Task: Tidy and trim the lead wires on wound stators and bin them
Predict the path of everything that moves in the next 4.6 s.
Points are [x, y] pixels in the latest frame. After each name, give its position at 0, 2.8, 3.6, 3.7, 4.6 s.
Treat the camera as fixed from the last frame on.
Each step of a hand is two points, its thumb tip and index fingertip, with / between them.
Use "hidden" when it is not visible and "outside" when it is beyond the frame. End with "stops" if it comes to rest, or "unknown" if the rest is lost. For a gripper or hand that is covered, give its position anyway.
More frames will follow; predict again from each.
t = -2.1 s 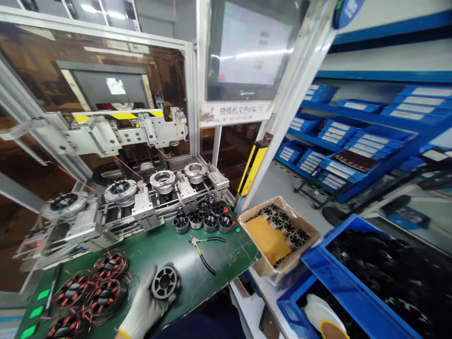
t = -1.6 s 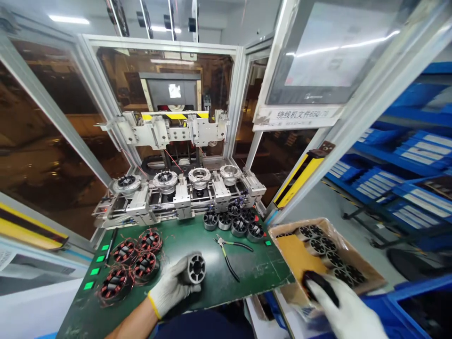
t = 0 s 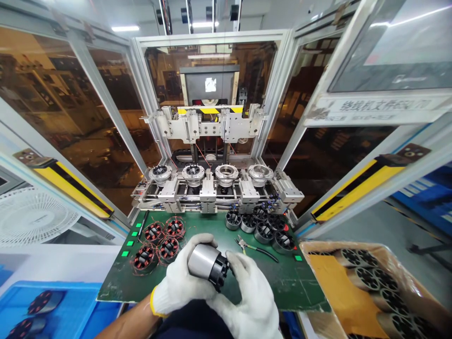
steel stator core: [203, 262] [210, 261] [197, 255] [196, 256] [190, 255]
black plastic end cap: hidden [226, 271] [212, 259] [211, 260] [203, 253]
left hand: [202, 289]/[209, 241] [217, 304]/[214, 238] [205, 290]/[197, 235] [204, 286]/[196, 234] [199, 269]/[191, 237]

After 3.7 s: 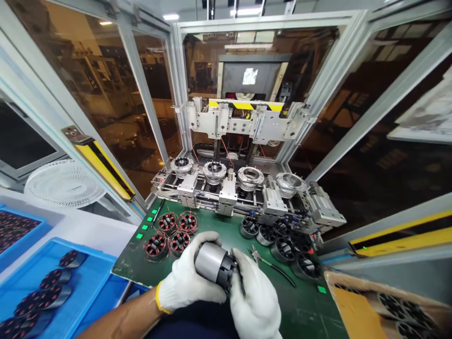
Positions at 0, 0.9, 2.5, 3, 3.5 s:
steel stator core: [210, 262] [205, 261] [199, 266] [255, 164] [253, 170]
black plastic end cap: [227, 271] [220, 262] [211, 259] hidden hidden
left hand: [216, 298]/[213, 237] [213, 279]/[209, 241] [199, 310]/[187, 241] [170, 274]/[170, 269] [175, 272]/[176, 262]
right hand: [240, 271]/[236, 251] [231, 267]/[225, 247] [204, 271]/[203, 238] [260, 168]/[259, 163] [258, 174]/[254, 169]

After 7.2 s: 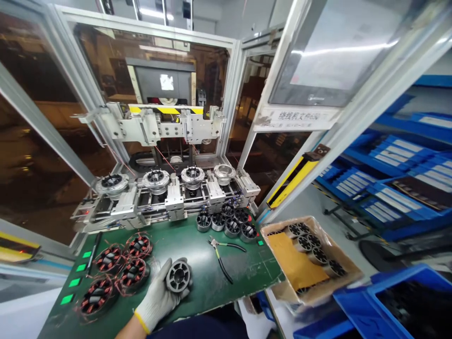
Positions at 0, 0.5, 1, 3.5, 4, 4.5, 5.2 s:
steel stator core: [179, 276] [178, 276] [188, 273] hidden [155, 282] [181, 271] [168, 283]
black plastic end cap: hidden hidden hidden hidden hidden [258, 273] [185, 284]
left hand: [175, 260]/[182, 261] [174, 258]/[183, 259] [182, 275]/[193, 252] unknown

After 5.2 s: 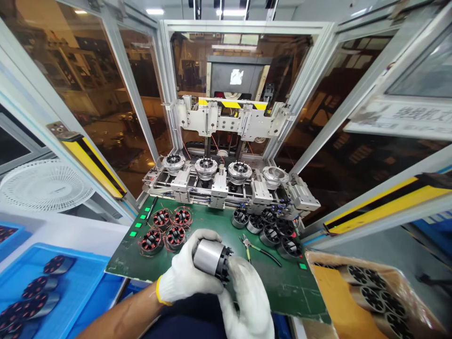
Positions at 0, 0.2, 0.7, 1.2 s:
steel stator core: [208, 257] [207, 253] [221, 263] [224, 260]
black plastic end cap: [225, 265] [222, 258] [238, 266] [237, 254]
left hand: [215, 290]/[213, 238] [215, 282]/[212, 237] [220, 294]/[217, 236] [221, 284]/[223, 242]
right hand: [225, 287]/[231, 263] [226, 288]/[228, 258] [231, 286]/[234, 242] [230, 267]/[230, 237]

